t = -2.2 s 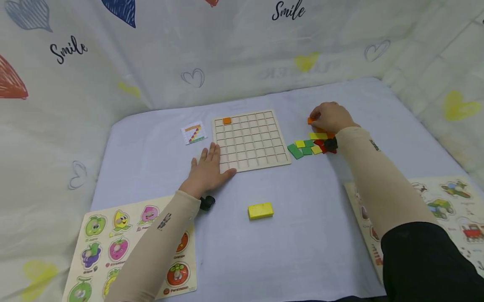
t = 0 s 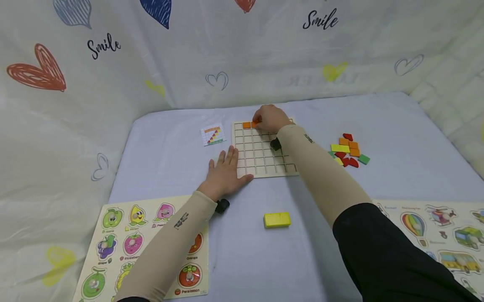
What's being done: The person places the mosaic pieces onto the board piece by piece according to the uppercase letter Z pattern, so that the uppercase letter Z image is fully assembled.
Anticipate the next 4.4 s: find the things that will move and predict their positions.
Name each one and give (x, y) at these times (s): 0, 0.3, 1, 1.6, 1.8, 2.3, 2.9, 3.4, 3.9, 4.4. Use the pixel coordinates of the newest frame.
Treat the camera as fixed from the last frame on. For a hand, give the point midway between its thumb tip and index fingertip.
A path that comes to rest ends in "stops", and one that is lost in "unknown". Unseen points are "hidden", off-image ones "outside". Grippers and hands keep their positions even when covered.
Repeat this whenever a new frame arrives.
orange square tile: (343, 142) (343, 142) (347, 142) (350, 142) (349, 142) (343, 141) (303, 130) (276, 127) (267, 124) (263, 125)
right hand: (260, 124) (262, 124) (321, 130) (352, 144) (355, 145) (349, 142) (309, 130) (283, 127) (273, 125) (269, 125)

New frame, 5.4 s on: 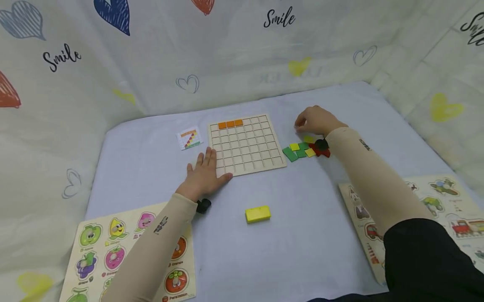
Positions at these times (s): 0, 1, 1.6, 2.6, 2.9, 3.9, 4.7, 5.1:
orange square tile: hidden (324, 133) (296, 129) (248, 122) stops
right hand: (303, 129) (330, 135) (304, 130) (253, 122) (252, 122) (299, 129) (338, 145) (340, 145)

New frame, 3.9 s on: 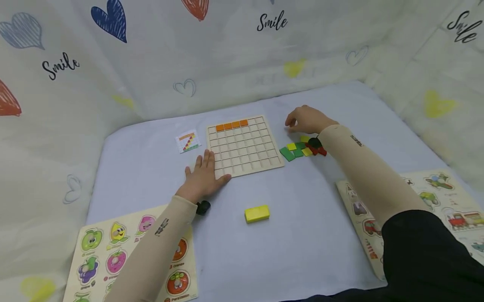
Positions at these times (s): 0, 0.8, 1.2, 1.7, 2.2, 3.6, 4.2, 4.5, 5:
orange square tile: hidden (329, 144) (329, 141) (305, 132) (273, 128) (250, 122) stops
right hand: (294, 129) (333, 143) (335, 143) (313, 135) (281, 128) (259, 120) (285, 133) (294, 145) (296, 147)

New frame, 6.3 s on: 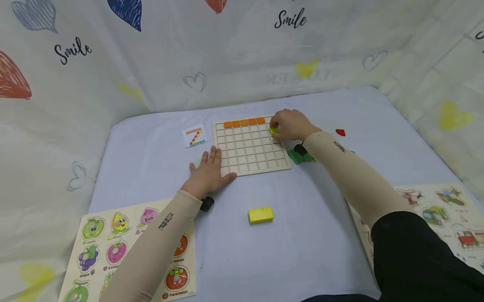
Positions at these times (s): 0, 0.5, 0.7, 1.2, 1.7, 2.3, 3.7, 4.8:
yellow square tile: (274, 131) (262, 127) stops
red quarter-circle tile: (340, 132) (340, 132) (340, 132) (340, 132) (341, 132) (341, 132) (314, 130) (255, 128)
right hand: (280, 132) (268, 126) (268, 126) (276, 125) (322, 127) (351, 130) (322, 131) (261, 129)

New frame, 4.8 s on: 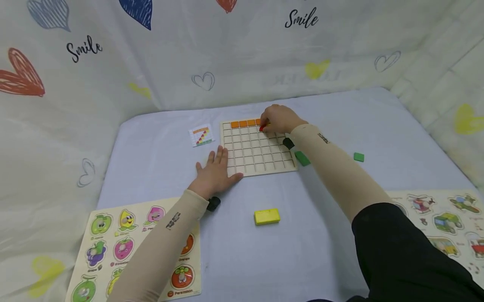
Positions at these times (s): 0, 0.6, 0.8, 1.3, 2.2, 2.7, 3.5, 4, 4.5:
yellow square tile: hidden hidden hidden hidden (326, 140) (290, 136) (262, 134) stops
right hand: (268, 130) (272, 129) (282, 131) (317, 143) (332, 142) (297, 136) (268, 135) (284, 140) (315, 147)

